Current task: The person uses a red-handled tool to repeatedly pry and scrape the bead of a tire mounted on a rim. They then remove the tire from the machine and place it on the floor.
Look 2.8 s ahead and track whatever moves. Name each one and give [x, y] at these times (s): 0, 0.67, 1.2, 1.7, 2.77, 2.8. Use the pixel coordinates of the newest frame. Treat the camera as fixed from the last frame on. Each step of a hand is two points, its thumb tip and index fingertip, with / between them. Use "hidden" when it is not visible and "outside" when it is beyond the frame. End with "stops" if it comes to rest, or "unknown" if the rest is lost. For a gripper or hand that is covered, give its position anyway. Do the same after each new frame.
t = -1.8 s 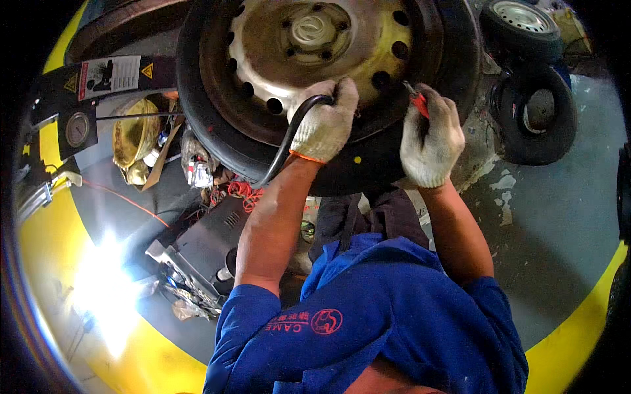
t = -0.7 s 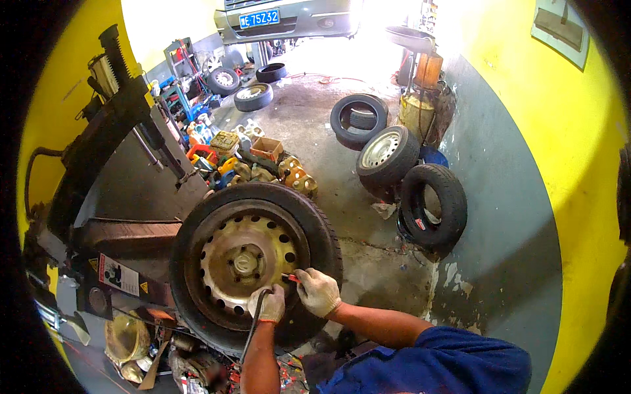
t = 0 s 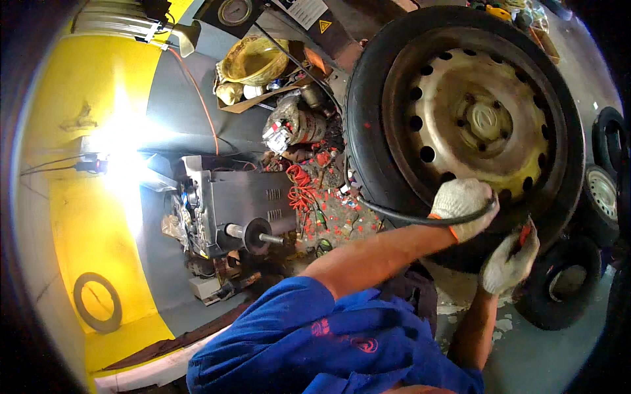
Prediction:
black air hose: [394, 215] [400, 234] [400, 228] [403, 223] [396, 221] [397, 221]
left hand: [493, 199]/[480, 203] [493, 218]/[485, 208] [497, 216]/[490, 206] [499, 213]/[493, 207] [496, 205]/[486, 205] [497, 204]/[486, 205]

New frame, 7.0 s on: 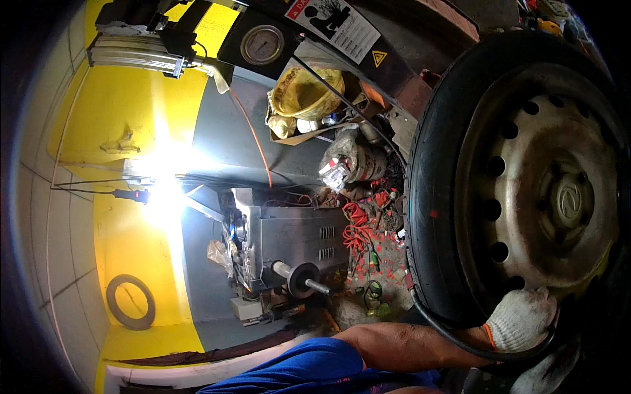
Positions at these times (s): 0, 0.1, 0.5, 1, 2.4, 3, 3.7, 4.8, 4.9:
black air hose: [437, 325] [437, 325] [437, 327] [435, 325] [435, 323] [449, 304] [456, 291] [322, 105] [330, 93]
small red-handled tool: hidden hidden hidden hidden hidden [570, 301] [577, 284] [573, 293] [571, 299]
left hand: [542, 327]/[542, 307] [542, 326]/[541, 307] [535, 337]/[541, 305] [545, 323]/[540, 309] [541, 326]/[541, 310] [551, 311]/[544, 301] [559, 288]/[547, 289] [351, 47]/[352, 43] [349, 37]/[349, 34]
right hand: [572, 339]/[579, 336] [572, 339]/[579, 336] [572, 338]/[579, 335] [572, 339]/[579, 337] [573, 338]/[580, 335] [566, 332]/[578, 320] [567, 328]/[581, 319] stops

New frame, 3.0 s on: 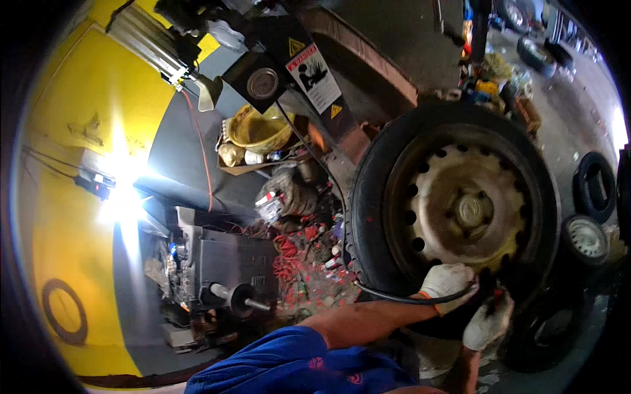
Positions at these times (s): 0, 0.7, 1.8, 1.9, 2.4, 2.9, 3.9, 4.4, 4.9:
black air hose: [386, 296] [391, 285] [292, 139] [299, 131] [302, 132] [305, 132] [306, 148] stops
small red-handled tool: [497, 293] [500, 279] [497, 285] [497, 290] [501, 311] [497, 296] [469, 254] [475, 251] [425, 266]
left hand: [475, 284]/[466, 281] [476, 267]/[466, 270] [329, 102]/[329, 98] [328, 94]/[328, 91] [303, 88]/[308, 90] [285, 77]/[291, 79] [390, 260]/[392, 245] [335, 309]/[332, 297] [330, 317]/[333, 299]
right hand: [495, 299]/[503, 289] [495, 295]/[505, 284] [497, 294]/[502, 288] [496, 296]/[502, 289] [495, 305]/[503, 295] [493, 295]/[501, 290] [464, 280]/[472, 274] [469, 261]/[478, 254] [410, 280]/[423, 271]

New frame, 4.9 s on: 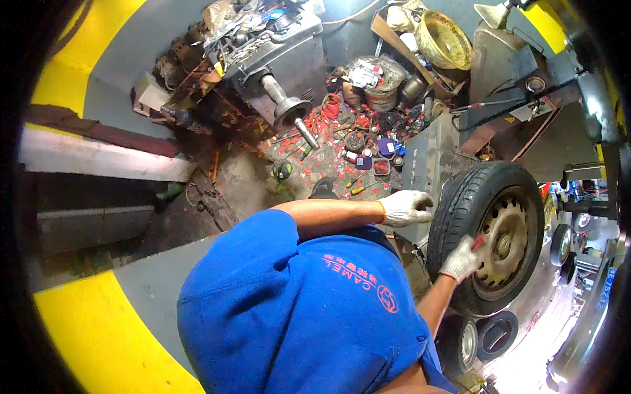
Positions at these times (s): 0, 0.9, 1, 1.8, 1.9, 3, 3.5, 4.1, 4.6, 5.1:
small red-handled tool: [479, 241] [255, 52] [255, 52] [255, 52] [255, 52] [255, 52] [255, 52] hidden hidden hidden
left hand: [429, 216]/[430, 204] [248, 60]/[250, 55] [248, 58]/[250, 53] [256, 52]/[252, 54] [256, 52]/[251, 54] [287, 20]/[297, 11] [414, 142]/[418, 139] [476, 265]/[477, 259] [472, 256]/[478, 255] [472, 253]/[482, 249]
right hand: [468, 240]/[472, 242] [395, 258]/[402, 263] [397, 249]/[404, 252] [388, 252]/[392, 254] [388, 244]/[392, 245] [378, 243]/[379, 244] [364, 275]/[366, 276] [339, 340]/[336, 339] [341, 314]/[340, 313] [343, 314]/[342, 314]

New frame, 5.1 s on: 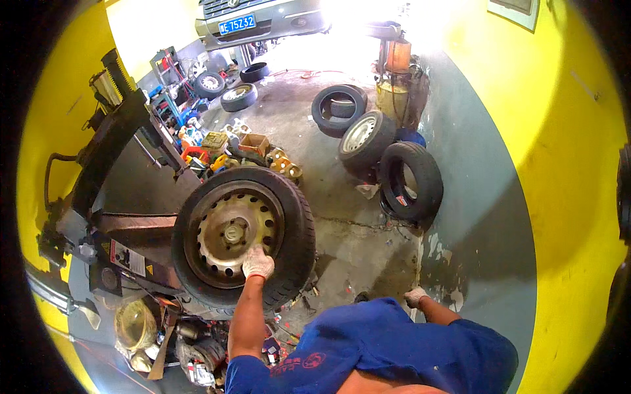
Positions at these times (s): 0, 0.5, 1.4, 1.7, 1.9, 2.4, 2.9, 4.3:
left hand: [265, 256]/[258, 246] [272, 250]/[266, 243] [274, 254]/[270, 255] [274, 255]/[270, 255] [273, 254]/[271, 253] [279, 255]/[276, 254] [277, 254]/[273, 256] [273, 262]/[265, 262]
right hand: [404, 297]/[405, 296] [415, 314]/[415, 311] [414, 301]/[414, 302] [412, 304]/[414, 305] [410, 303]/[414, 305] [412, 312]/[414, 309] [411, 302]/[410, 299] [429, 262]/[432, 259]

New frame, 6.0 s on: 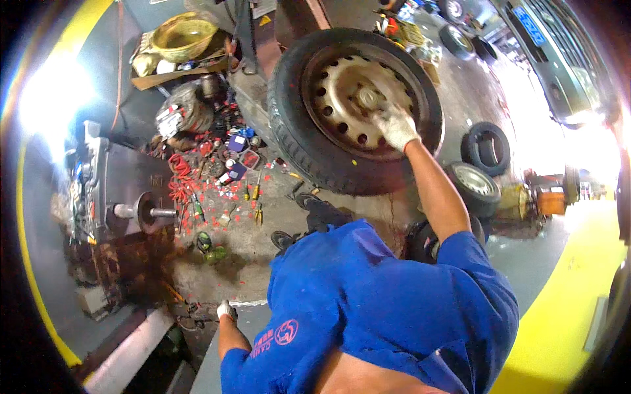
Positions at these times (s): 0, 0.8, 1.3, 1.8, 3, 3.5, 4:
black tire on steel rim: [362, 103] [361, 110] [353, 92] [358, 102] [165, 223] [154, 220] [142, 222]
left hand: [227, 300]/[230, 303] [283, 313]/[288, 310] [287, 310]/[292, 308] [240, 252]/[245, 244] [120, 248]/[130, 240] [115, 230]/[128, 222] [102, 226]/[116, 221]
right hand: [375, 116]/[386, 103] [345, 60]/[353, 56] [352, 36]/[365, 38] [341, 43]/[343, 39] [158, 198]/[157, 193] [172, 192]/[181, 183] [177, 219]/[180, 221]

